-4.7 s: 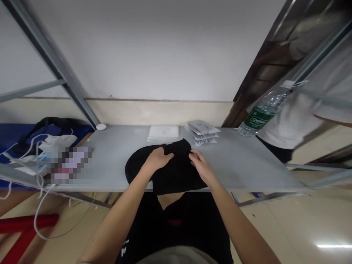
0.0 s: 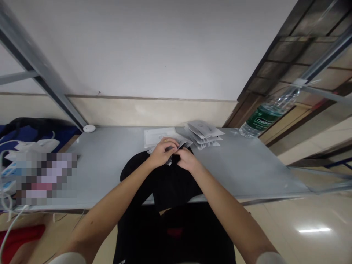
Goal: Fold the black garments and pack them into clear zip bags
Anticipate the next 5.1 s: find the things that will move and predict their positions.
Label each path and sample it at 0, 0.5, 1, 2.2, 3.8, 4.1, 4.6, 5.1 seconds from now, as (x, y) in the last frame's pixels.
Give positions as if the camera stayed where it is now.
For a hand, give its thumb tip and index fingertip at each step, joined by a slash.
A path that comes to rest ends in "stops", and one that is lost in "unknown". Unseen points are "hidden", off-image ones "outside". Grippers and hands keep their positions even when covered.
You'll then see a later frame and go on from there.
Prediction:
black fabric garment: (178, 154) (178, 149) (178, 145) (169, 160) (169, 166) (168, 167) (167, 176) (165, 171)
clear zip bag with logo: (177, 142) (179, 138) (182, 136) (167, 163) (169, 165) (168, 166) (167, 174) (165, 168)
left hand: (178, 148)/(177, 151) (175, 146)/(175, 146) (174, 147)/(175, 150) (158, 146)/(157, 149) (157, 149)/(157, 148) (151, 148)/(147, 149) (160, 160)/(164, 161) (150, 152)/(154, 156)
right hand: (172, 151)/(170, 145) (174, 141)/(172, 137) (172, 141)/(171, 138) (189, 158)/(184, 158) (193, 149)/(191, 147) (195, 149)/(192, 145) (171, 160)/(167, 162) (174, 156)/(174, 162)

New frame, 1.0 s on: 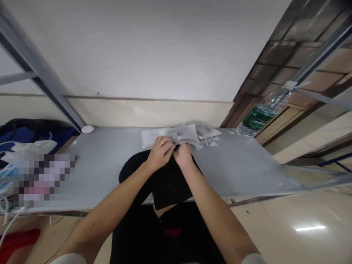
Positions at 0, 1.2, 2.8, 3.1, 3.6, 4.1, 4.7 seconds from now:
black fabric garment: (177, 145) (168, 159) (168, 165) (167, 166) (167, 175) (165, 169) (163, 147)
clear zip bag with logo: (181, 136) (166, 163) (169, 165) (168, 165) (167, 172) (165, 167) (163, 145)
left hand: (173, 147)/(174, 150) (158, 146)/(157, 149) (157, 149)/(157, 148) (150, 148)/(147, 149) (159, 159)/(164, 160) (150, 151)/(154, 155) (139, 151)/(141, 154)
right hand: (171, 141)/(170, 138) (188, 157)/(183, 157) (192, 149)/(190, 147) (194, 149)/(190, 145) (171, 158)/(166, 161) (173, 156)/(173, 161) (191, 148)/(190, 150)

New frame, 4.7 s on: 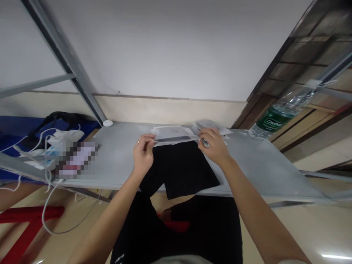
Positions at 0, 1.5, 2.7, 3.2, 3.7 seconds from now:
black fabric garment: (174, 139) (174, 161) (169, 158) (170, 148) (180, 145)
clear zip bag with logo: (174, 138) (174, 161) (169, 157) (170, 146) (181, 142)
left hand: (152, 141)/(154, 144) (177, 157)/(178, 148) (159, 152)/(161, 151) (157, 136)/(162, 136) (164, 135)/(163, 124)
right hand: (200, 143)/(199, 145) (181, 154)/(176, 145) (175, 153)/(177, 145) (185, 144)/(192, 136) (188, 144)/(188, 141)

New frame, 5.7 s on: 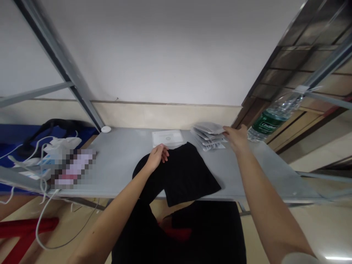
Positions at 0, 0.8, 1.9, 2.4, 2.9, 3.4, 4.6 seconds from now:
black fabric garment: (178, 173) (175, 173) (176, 175) (176, 175) (171, 163) (172, 168) (172, 165)
left hand: (164, 142)/(168, 150) (161, 149)/(162, 151) (159, 150)/(159, 147) (163, 151)/(157, 145) (154, 143)/(155, 141) (146, 173)/(149, 172) (156, 159)/(152, 141)
right hand: (222, 128)/(230, 122) (180, 167)/(177, 158) (184, 154)/(182, 150) (188, 151)/(185, 144) (187, 138)/(187, 137) (198, 170)/(197, 173) (167, 164)/(167, 149)

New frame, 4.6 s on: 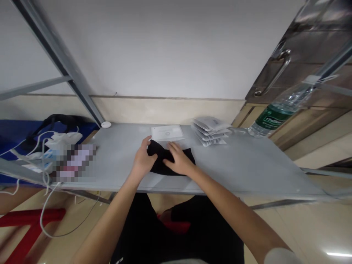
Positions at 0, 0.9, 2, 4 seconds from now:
black fabric garment: (169, 159) (173, 159) (177, 148) (178, 143)
left hand: (155, 154)/(151, 136) (170, 148)/(169, 145) (173, 141)/(166, 131) (168, 138)/(169, 139)
right hand: (166, 159)/(166, 144) (185, 155)/(182, 150) (187, 140)/(179, 144) (181, 141)/(181, 136)

